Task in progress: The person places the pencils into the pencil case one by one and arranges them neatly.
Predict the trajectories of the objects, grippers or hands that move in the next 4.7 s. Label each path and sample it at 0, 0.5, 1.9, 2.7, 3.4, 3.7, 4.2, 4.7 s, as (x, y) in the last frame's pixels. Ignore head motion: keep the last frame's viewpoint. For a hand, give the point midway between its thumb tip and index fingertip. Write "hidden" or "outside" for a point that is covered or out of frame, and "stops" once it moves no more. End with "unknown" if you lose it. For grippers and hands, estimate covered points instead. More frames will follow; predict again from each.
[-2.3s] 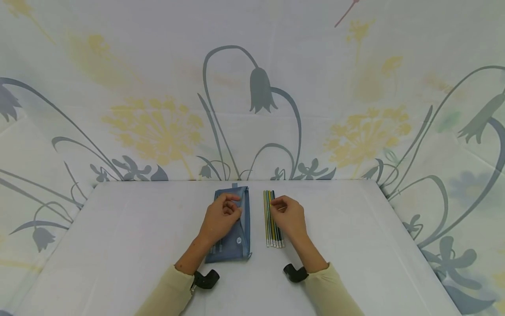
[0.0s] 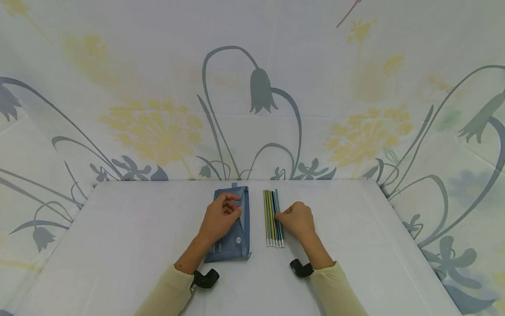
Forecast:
teal striped pencil: (279, 217) (276, 216) (262, 217) (252, 219) (246, 220) hidden hidden hidden
right hand: (282, 217) (279, 215) (266, 216) (254, 215) (251, 215) (251, 214) (262, 209) (274, 204)

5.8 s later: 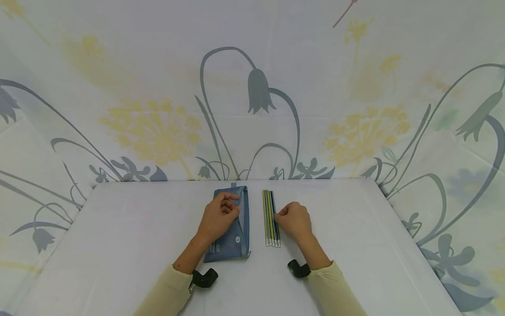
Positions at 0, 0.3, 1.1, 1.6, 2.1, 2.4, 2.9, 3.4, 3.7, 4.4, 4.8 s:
dark blue striped pencil: (275, 219) (276, 219) (280, 220) (277, 217) (270, 216) (267, 216) (257, 219) (252, 219) (249, 220) hidden hidden
right hand: (281, 216) (280, 220) (281, 220) (278, 218) (272, 219) (270, 220) (261, 219) (254, 216) (251, 216) (250, 215) (260, 210)

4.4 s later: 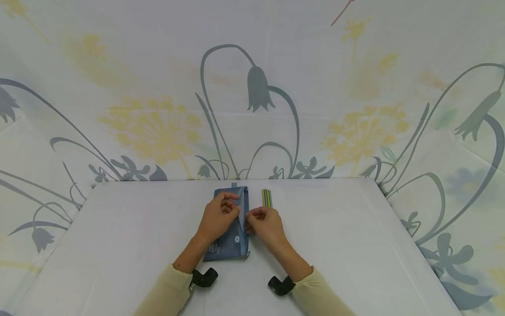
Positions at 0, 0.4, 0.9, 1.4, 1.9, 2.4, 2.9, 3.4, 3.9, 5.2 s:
teal striped pencil: (272, 218) (272, 218) (272, 218) (272, 218) (273, 218) (279, 219) (274, 216) (264, 217) (253, 220) (243, 220)
right hand: (249, 214) (260, 209) (272, 205) (278, 212) (277, 216) (281, 220) (275, 215) (266, 218) (256, 220) (249, 216)

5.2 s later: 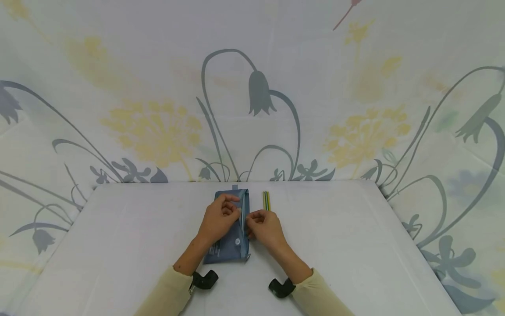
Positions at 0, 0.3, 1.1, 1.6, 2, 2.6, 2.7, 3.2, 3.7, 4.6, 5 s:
yellow striped pencil: (271, 220) (271, 220) (271, 220) (274, 220) (276, 222) (276, 221) (277, 220) (275, 217) (267, 218) (247, 221) (244, 222)
right hand: (249, 217) (251, 217) (276, 217) (276, 221) (277, 223) (278, 222) (278, 221) (276, 219) (269, 219) (249, 217) (247, 220)

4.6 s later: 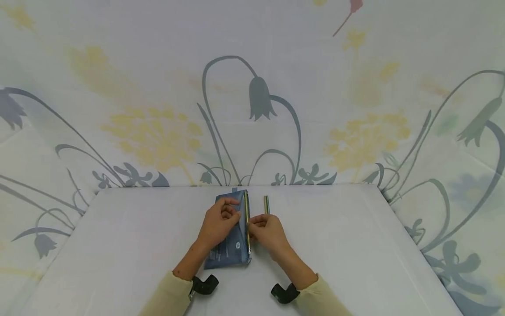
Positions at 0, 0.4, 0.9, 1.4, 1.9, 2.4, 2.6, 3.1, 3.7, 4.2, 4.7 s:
teal striped pencil: (269, 224) (269, 224) (269, 224) (269, 224) (269, 224) (269, 224) (273, 224) (273, 224) (275, 224) (269, 224) (257, 227)
right hand: (250, 222) (248, 224) (249, 223) (248, 222) (253, 220) (271, 215) (274, 217) (276, 226) (277, 228) (271, 228) (261, 229)

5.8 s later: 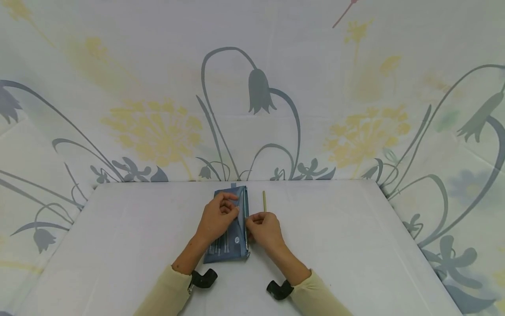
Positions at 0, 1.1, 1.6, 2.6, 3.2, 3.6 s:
right hand: (249, 221) (249, 216) (265, 210) (268, 222) stops

